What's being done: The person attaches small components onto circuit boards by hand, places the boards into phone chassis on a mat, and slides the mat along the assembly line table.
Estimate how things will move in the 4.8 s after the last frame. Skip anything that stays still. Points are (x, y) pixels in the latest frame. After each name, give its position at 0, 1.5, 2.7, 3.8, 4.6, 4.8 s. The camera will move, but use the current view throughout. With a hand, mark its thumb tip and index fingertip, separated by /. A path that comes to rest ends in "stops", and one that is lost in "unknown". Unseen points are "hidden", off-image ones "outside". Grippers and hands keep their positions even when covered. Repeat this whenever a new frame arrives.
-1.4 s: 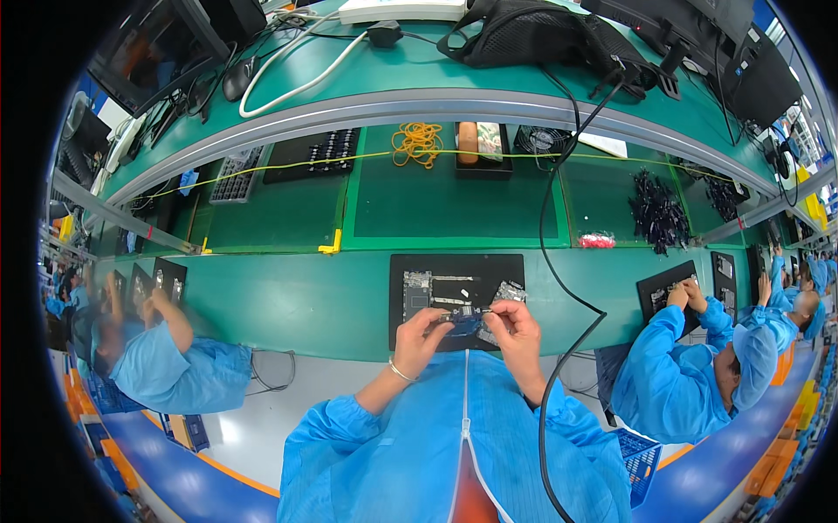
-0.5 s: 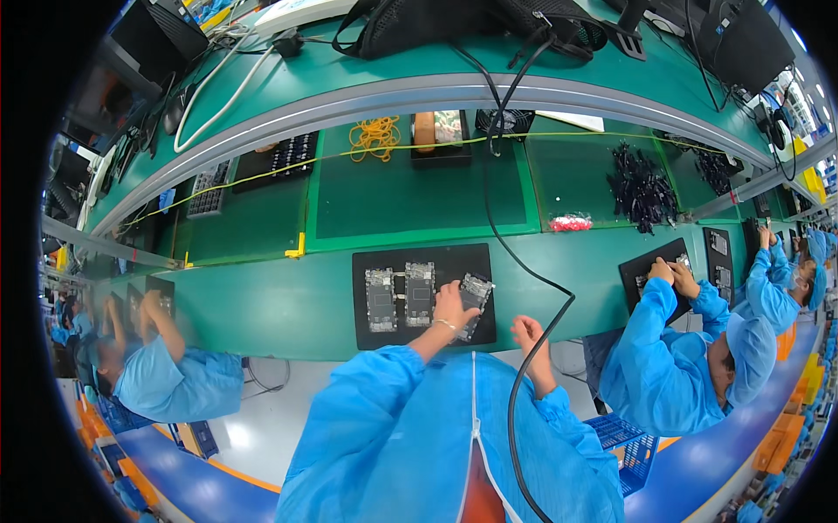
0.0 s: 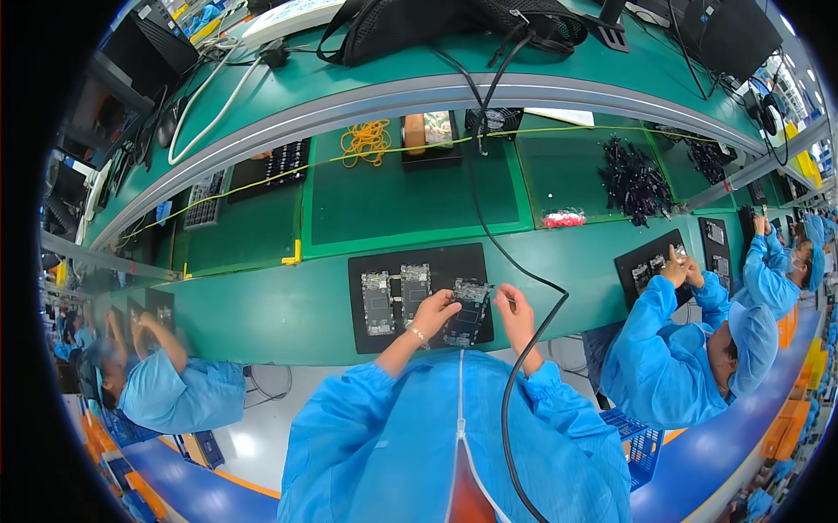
phone chassis: (466, 312) (406, 337) (469, 301) stops
left hand: (458, 308)/(454, 298) (393, 339)/(390, 329) (465, 293)/(454, 281) (437, 324)/(397, 276) (431, 292)/(396, 266) (399, 294)/(366, 273)
right hand: (498, 296)/(500, 287) (429, 333)/(433, 324) (520, 295)/(518, 296) (435, 295)/(436, 291) (473, 298)/(472, 298) (468, 303)/(467, 303)

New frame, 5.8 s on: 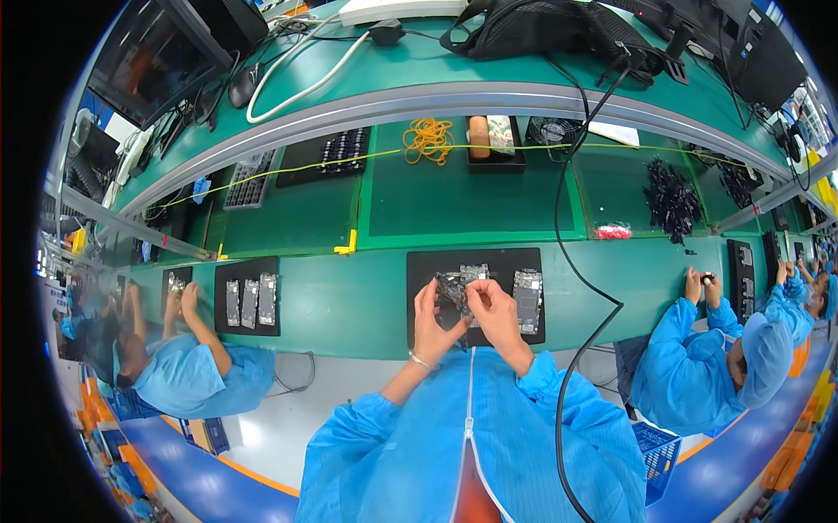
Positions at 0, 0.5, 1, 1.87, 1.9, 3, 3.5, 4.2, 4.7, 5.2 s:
black mat: (474, 298) (474, 298) (474, 298) (495, 297) (501, 297) (686, 285) stops
phone chassis: (453, 295) (459, 296) (469, 287) (474, 289) (482, 288) (485, 311) (485, 311) (485, 311) hidden hidden
phone chassis: (474, 290) (474, 290) (474, 290) (502, 291) (509, 291) (539, 302) (539, 302) (539, 302) hidden hidden
phone chassis: (526, 301) (526, 301) (526, 301) (550, 296) (556, 295) (588, 300) (588, 300) (588, 300) hidden hidden
black mat: (247, 295) (247, 295) (247, 295) (247, 295) (247, 295) (268, 298) (290, 306) (472, 296) stops
phone chassis: (233, 302) (233, 302) (233, 302) (233, 302) (233, 302) (247, 300) (254, 315) (442, 288) (464, 289) (459, 306)
phone chassis: (250, 303) (250, 303) (250, 303) (250, 303) (250, 303) (267, 308) (282, 311) (485, 298) (497, 293) (497, 293)
phone chassis: (267, 299) (267, 299) (267, 299) (267, 299) (267, 299) (298, 312) (323, 300) (525, 295) (531, 287) (531, 287)
left hand: (469, 321)/(434, 280) (471, 323)/(436, 281) (467, 308)/(436, 273) (435, 310)/(411, 302) (444, 311)/(419, 303) (308, 348)/(311, 350) (359, 333)/(362, 335) (471, 307)/(452, 290) (461, 288)/(451, 281) (455, 313)/(449, 301)
right hand: (471, 293)/(472, 289) (474, 295)/(474, 289) (500, 287)/(498, 288) (620, 245)/(619, 239) (620, 247)/(619, 238) (534, 319)/(532, 312) (436, 329)/(435, 324) (536, 298)/(538, 294) (524, 302)/(529, 291) (492, 295)/(489, 285)

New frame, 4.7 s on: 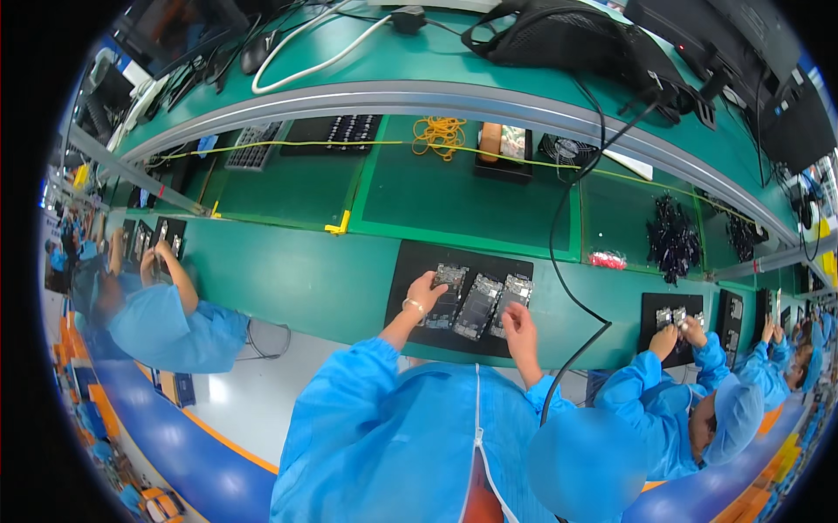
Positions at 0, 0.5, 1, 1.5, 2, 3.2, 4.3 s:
phone chassis: (444, 295) (437, 316) (433, 321) (429, 325) (426, 294) stops
phone chassis: (478, 306) (478, 306) (478, 306) (478, 306) (478, 306) (463, 321) (467, 306)
left hand: (445, 287)/(436, 278) (432, 315)/(428, 301) (426, 328)/(421, 314) (419, 328)/(418, 316) (427, 284)/(415, 266) (450, 320)/(447, 308) (461, 300)/(456, 290)
right hand: (505, 315)/(512, 304) (471, 304)/(471, 293) (463, 318)/(468, 310) (458, 322)/(463, 315) (519, 336)/(519, 330) (494, 316)/(496, 306) (518, 328)/(525, 318)

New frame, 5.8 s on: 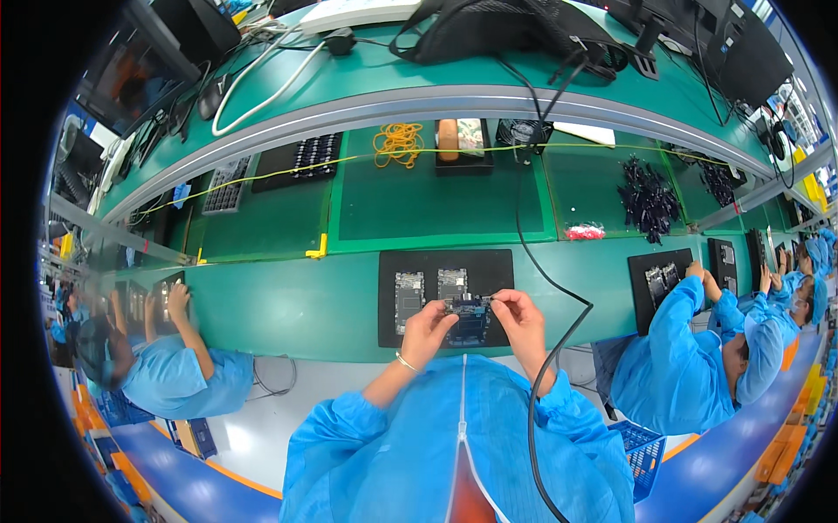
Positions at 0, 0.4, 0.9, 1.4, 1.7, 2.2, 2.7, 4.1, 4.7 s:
phone chassis: (467, 319) (448, 321) (437, 325) (432, 333) (446, 332) (494, 308) (491, 297) stops
left hand: (454, 318)/(450, 309) (432, 326)/(428, 314) (421, 329)/(420, 317) (417, 331)/(419, 322) (430, 333)/(431, 318) (487, 296)/(484, 286) (465, 296)/(441, 268) (461, 321)/(431, 269) (460, 302)/(426, 270)
right hand: (496, 303)/(495, 296) (470, 317)/(474, 306) (458, 322)/(464, 312) (459, 334)/(461, 326) (472, 327)/(468, 320) (537, 296)/(534, 297) (523, 309)/(521, 310) (464, 291)/(465, 286) (497, 295)/(497, 295)

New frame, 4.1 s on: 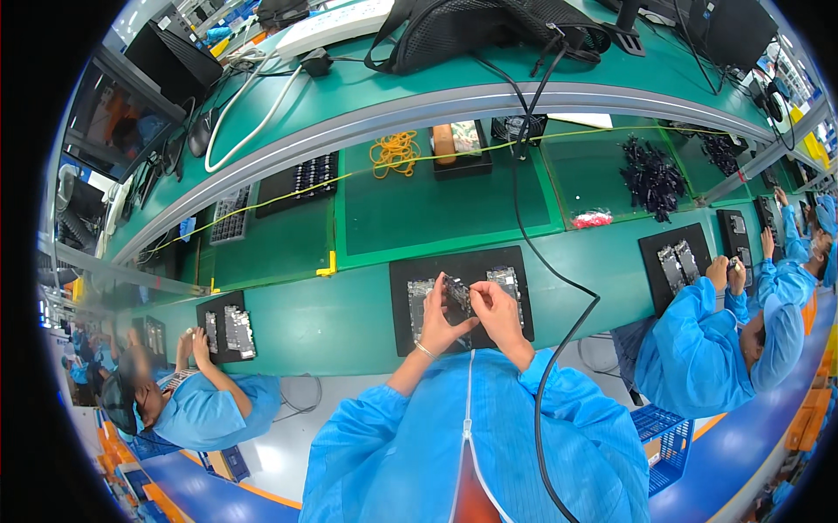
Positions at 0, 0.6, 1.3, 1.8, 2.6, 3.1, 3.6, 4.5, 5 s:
black mat: (461, 299) (461, 299) (461, 299) (461, 299) (461, 299) (461, 299) (461, 299) (522, 290) (574, 284)
phone chassis: (420, 307) (420, 307) (419, 305) (419, 314) (429, 310) (437, 308) (429, 307) (484, 309) (572, 296)
phone chassis: (457, 299) (457, 300) (456, 301) (456, 301) (456, 301) (456, 301) (456, 301) (522, 300) (598, 288)
phone chassis: (505, 292) (505, 292) (505, 292) (505, 292) (505, 292) (505, 292) (505, 292) (562, 289) (627, 269)
left hand: (476, 323)/(440, 275) (474, 304)/(437, 275) (437, 301)/(407, 278) (448, 327)/(415, 288) (455, 325)/(419, 288) (460, 325)/(423, 288) (442, 301)/(409, 276) (472, 316)/(453, 313) (406, 324)/(401, 323)
right hand: (475, 293)/(476, 289) (510, 294)/(509, 293) (474, 306)/(474, 306) (448, 301)/(449, 298) (456, 300)/(457, 296) (460, 302)/(461, 297) (496, 288)/(494, 289) (598, 228)/(594, 222) (598, 246)/(594, 235)

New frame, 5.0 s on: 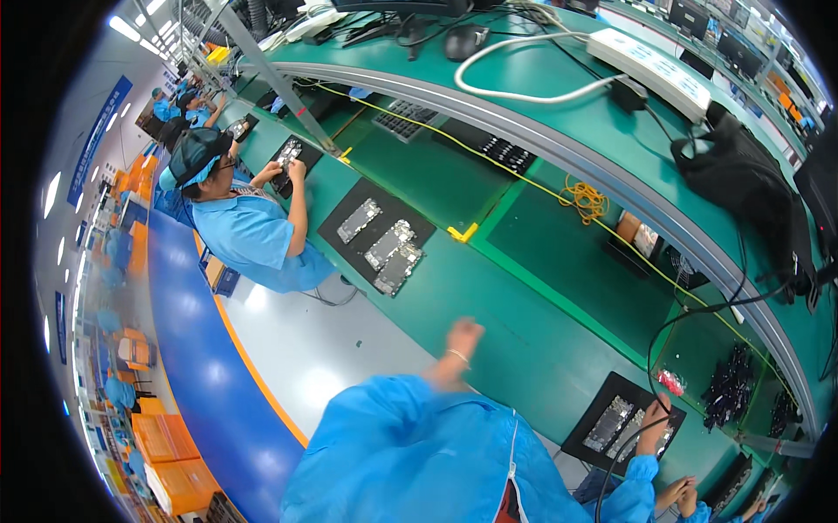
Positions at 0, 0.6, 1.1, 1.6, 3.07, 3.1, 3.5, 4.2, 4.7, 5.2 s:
black mat: (623, 422) (676, 468) stops
phone chassis: (657, 441) (647, 455) hidden hidden hidden hidden hidden hidden hidden hidden
black mat: (376, 235) (376, 235) (376, 235) (387, 243) (505, 329) stops
phone chassis: (359, 220) (359, 220) (359, 220) (369, 227) (490, 323) (490, 323) (490, 323) (490, 323) (486, 318) (456, 327)
phone chassis: (389, 243) (389, 243) (389, 243) (399, 256) (533, 353) stops
phone chassis: (398, 268) (403, 264) (405, 296) (353, 320) (492, 352) (492, 352) (493, 360) (462, 299) (478, 300) (469, 298)
left hand: (479, 329)/(475, 324) (415, 291)/(398, 263) (412, 327)/(397, 300) (369, 350)/(347, 328) (490, 371)/(469, 324) (491, 372)/(470, 325) (494, 376)/(467, 333) (464, 333)/(444, 292) (477, 328)/(464, 290) (481, 334)/(486, 324)
right hand: (655, 404)/(660, 394) (490, 362)/(492, 355) (438, 269)/(439, 271) (424, 273)/(430, 281) (525, 362)/(536, 355) (526, 363)/(536, 357) (523, 372)/(535, 369) (509, 330)/(515, 328) (514, 328)/(517, 330) (527, 334)/(532, 324)

